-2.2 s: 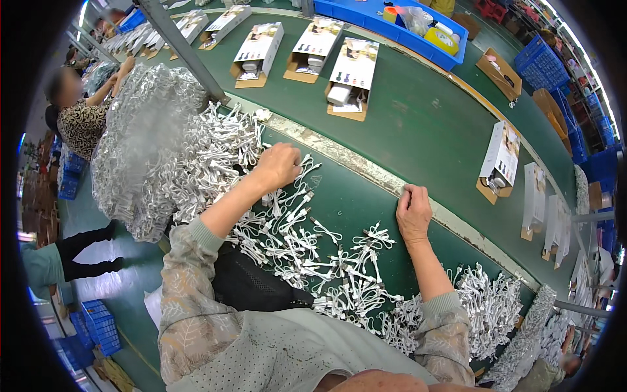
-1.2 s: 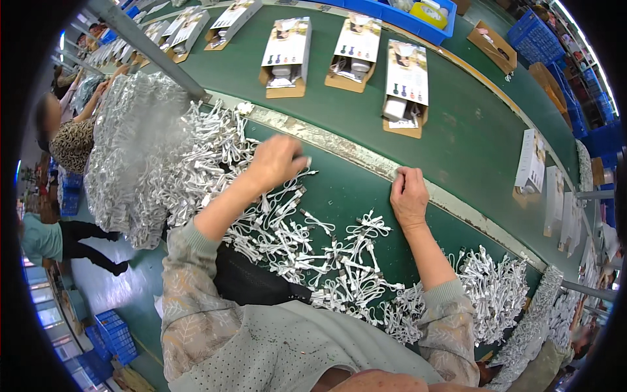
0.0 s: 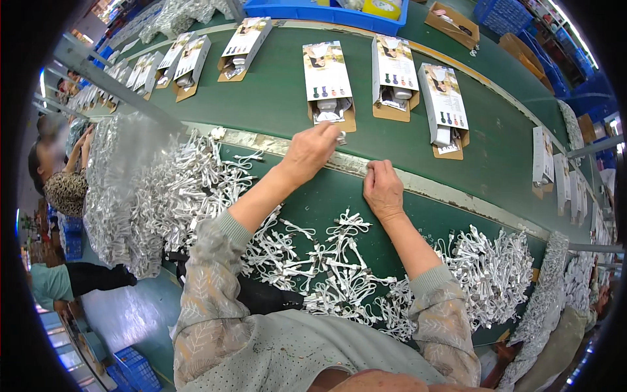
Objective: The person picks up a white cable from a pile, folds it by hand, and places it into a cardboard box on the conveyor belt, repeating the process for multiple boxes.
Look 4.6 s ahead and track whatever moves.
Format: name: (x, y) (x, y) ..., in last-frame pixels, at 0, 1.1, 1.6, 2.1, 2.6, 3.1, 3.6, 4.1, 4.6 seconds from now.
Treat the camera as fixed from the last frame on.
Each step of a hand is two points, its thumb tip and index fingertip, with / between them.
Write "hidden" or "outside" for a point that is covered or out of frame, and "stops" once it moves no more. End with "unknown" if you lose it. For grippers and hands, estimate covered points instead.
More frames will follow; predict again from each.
white cable: hidden (273, 127) (318, 72) hidden hidden hidden hidden hidden hidden
white cable: hidden hidden hidden (325, 199) (327, 190) (362, 101) hidden hidden hidden
white cable: hidden hidden hidden (339, 203) (337, 192) (337, 198) (337, 198) (358, 201) (406, 120)
white cable: hidden hidden hidden (330, 207) (330, 200) (328, 200) (328, 200) (333, 209) (340, 179)
left hand: (332, 142)/(334, 134) (274, 136)/(264, 139) (328, 83)/(320, 81) (318, 200)/(316, 198) (324, 188)/(321, 192) (361, 109)/(357, 110) (319, 205)/(314, 198) (324, 208)/(323, 203) (330, 187)/(325, 187)
right hand: (373, 172)/(373, 167) (373, 171)/(372, 166) (370, 174)/(371, 169) (371, 171)/(371, 166) (372, 170)/(372, 166) (369, 171)/(369, 167) (354, 188)/(356, 180) (372, 208)/(371, 210) (405, 132)/(403, 135)

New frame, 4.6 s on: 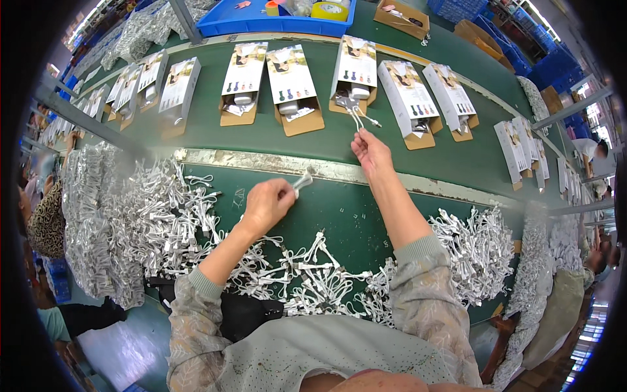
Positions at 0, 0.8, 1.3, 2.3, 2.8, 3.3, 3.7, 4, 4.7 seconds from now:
white cable: (302, 183) (361, 118) (361, 118) hidden hidden hidden hidden hidden hidden
white cable: hidden hidden hidden hidden (277, 219) (261, 155) (309, 109) (328, 108) hidden
white cable: hidden hidden hidden hidden (322, 230) (334, 133) (345, 96) (363, 106) hidden
white cable: hidden hidden hidden hidden (324, 165) (324, 165) (324, 165) (324, 165) (343, 162)
left hand: (293, 192)/(289, 193) (327, 170)/(340, 161) (291, 225)/(288, 219) (300, 211)/(308, 174) (269, 222)/(271, 214) (258, 163)/(258, 157) (310, 116)/(308, 114) (329, 110)/(329, 108) (337, 161)/(338, 154)
right hand: (362, 129)/(360, 132) (375, 153)/(378, 154) (348, 242)/(350, 240) (352, 227)/(353, 213) (330, 235)/(334, 228) (341, 135)/(336, 141) (347, 98)/(344, 104) (362, 113)/(370, 112) (347, 201)/(350, 196)

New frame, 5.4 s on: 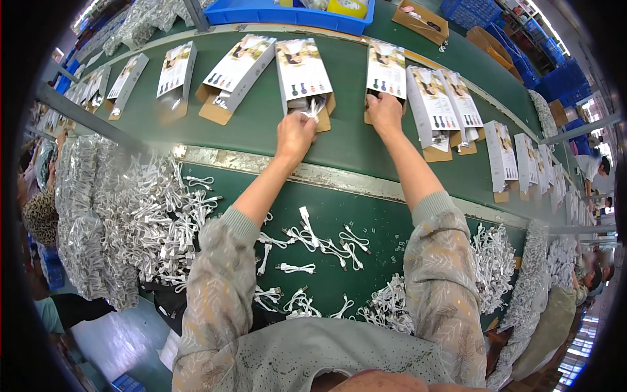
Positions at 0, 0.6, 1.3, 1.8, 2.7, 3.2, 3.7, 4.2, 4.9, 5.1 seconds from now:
white cable: (355, 239) (359, 235) (324, 132) (354, 109) hidden hidden hidden hidden hidden hidden
white cable: hidden (348, 255) (282, 163) (295, 110) hidden hidden hidden hidden hidden hidden
white cable: hidden hidden hidden hidden (300, 224) (260, 154) hidden hidden hidden hidden
white cable: hidden hidden hidden hidden hidden hidden hidden (243, 144) (267, 82) hidden
left hand: (314, 122)/(310, 124) (339, 252)/(348, 243) (269, 176)/(267, 178) (298, 116)/(291, 111) (282, 227)/(281, 220) (252, 173)/(245, 174) (272, 139)/(282, 128) (235, 159)/(232, 164) (271, 96)/(269, 95) (308, 187)/(312, 181)
right hand: (368, 97)/(376, 102) (370, 243)/(375, 239) (333, 138)/(329, 146) (357, 107)/(356, 109) (335, 181)/(345, 190) (334, 179)/(344, 187) (335, 179)/(344, 188) (334, 179)/(344, 188) (332, 184)/(341, 192) (334, 179)/(344, 187)

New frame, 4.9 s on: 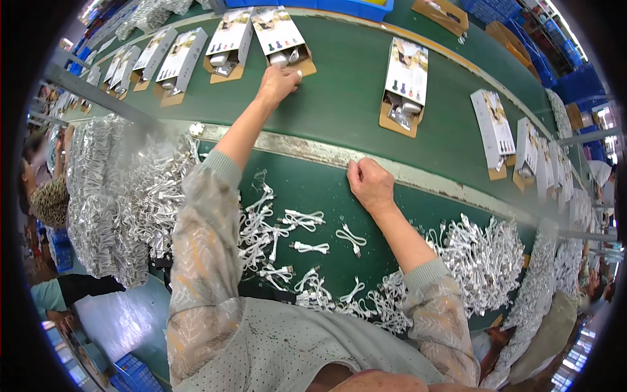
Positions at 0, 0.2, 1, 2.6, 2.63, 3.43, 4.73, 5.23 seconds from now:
white cable: (351, 238) (351, 238) (295, 70) hidden hidden hidden hidden hidden
white cable: hidden hidden hidden (315, 243) (315, 243) (332, 207) (411, 98) hidden
white cable: hidden hidden hidden hidden hidden (282, 202) (352, 92) hidden
white cable: hidden hidden hidden hidden hidden (307, 211) (307, 211) (317, 201)
left hand: (295, 74)/(292, 74) (329, 166)/(333, 160) (293, 81)/(287, 82) (313, 122)/(312, 111) (305, 132)/(304, 122) (278, 190)/(277, 190) (343, 113)/(349, 101) (209, 176)/(188, 151)
right hand: (353, 164)/(361, 173) (355, 160)/(364, 169) (355, 162)/(363, 172) (357, 157)/(366, 168) (356, 158)/(364, 168) (337, 220)/(338, 217) (396, 99)/(392, 113) (335, 203)/(337, 195)

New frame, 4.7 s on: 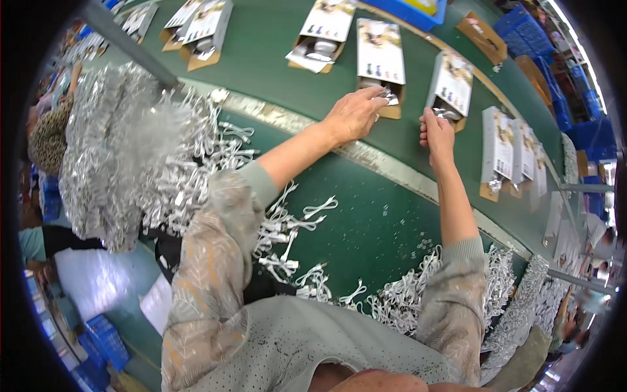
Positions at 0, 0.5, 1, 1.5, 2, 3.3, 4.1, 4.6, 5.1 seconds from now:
white cable: (320, 207) (331, 198) (379, 141) (421, 105) hidden hidden hidden hidden hidden
white cable: hidden hidden hidden hidden (315, 202) (282, 153) (284, 123) (281, 120) (417, 181)
white cable: hidden hidden hidden hidden hidden (315, 182) (347, 175) (405, 165) (427, 167)
white cable: hidden hidden hidden hidden hidden hidden (349, 186) (401, 173) (426, 181)
left hand: (372, 115)/(380, 104) (221, 153)/(203, 122) (292, 225)/(295, 220) (265, 187)/(270, 172) (297, 207)/(300, 202) (272, 163)/(276, 151) (278, 133)/(281, 123) (277, 133)/(278, 120) (419, 185)/(418, 173)
right hand: (424, 112)/(416, 124) (349, 204)/(352, 196) (389, 157)/(383, 158) (417, 111)/(415, 113) (334, 160)/(320, 148) (322, 192)/(327, 181) (357, 191)/(353, 184) (419, 174)/(413, 170) (438, 184)/(431, 177)

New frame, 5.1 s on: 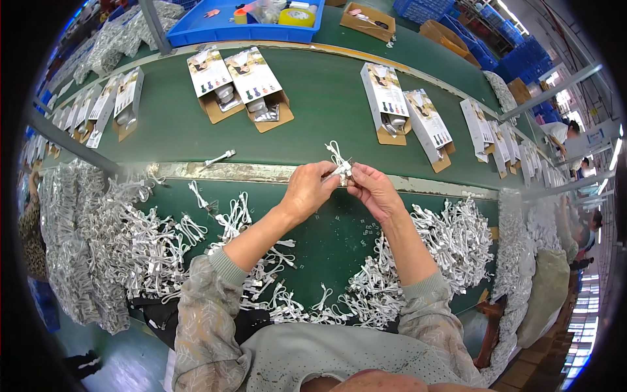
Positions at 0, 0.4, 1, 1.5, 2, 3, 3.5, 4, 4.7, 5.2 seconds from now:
white cable: (219, 158) (219, 158) (219, 158) (219, 158) (360, 170) (421, 123) hidden hidden hidden hidden
white cable: (338, 160) (362, 173) (439, 133) (454, 133) hidden hidden hidden hidden hidden hidden
white cable: (343, 172) (370, 198) (357, 136) (380, 125) hidden hidden hidden hidden hidden hidden
white cable: hidden hidden hidden hidden hidden hidden (277, 219) (294, 204) (324, 116) (324, 116)
white cable: hidden hidden hidden hidden hidden hidden hidden (243, 207) (258, 197) (252, 146)
left hand: (336, 178)/(333, 169) (359, 210)/(354, 209) (350, 138)/(351, 135) (369, 139)/(376, 127) (350, 167)/(352, 155) (308, 128)/(300, 128) (326, 129)/(325, 123) (242, 209)/(228, 202) (255, 181)/(258, 180) (248, 151)/(245, 144)
right hand: (355, 171)/(347, 167) (371, 181)/(360, 184) (428, 137)/(431, 141) (450, 134)/(451, 133) (368, 176)/(367, 166) (416, 122)/(415, 123) (357, 171)/(355, 166) (309, 211)/(310, 207) (311, 142)/(314, 135) (280, 219)/(278, 211)

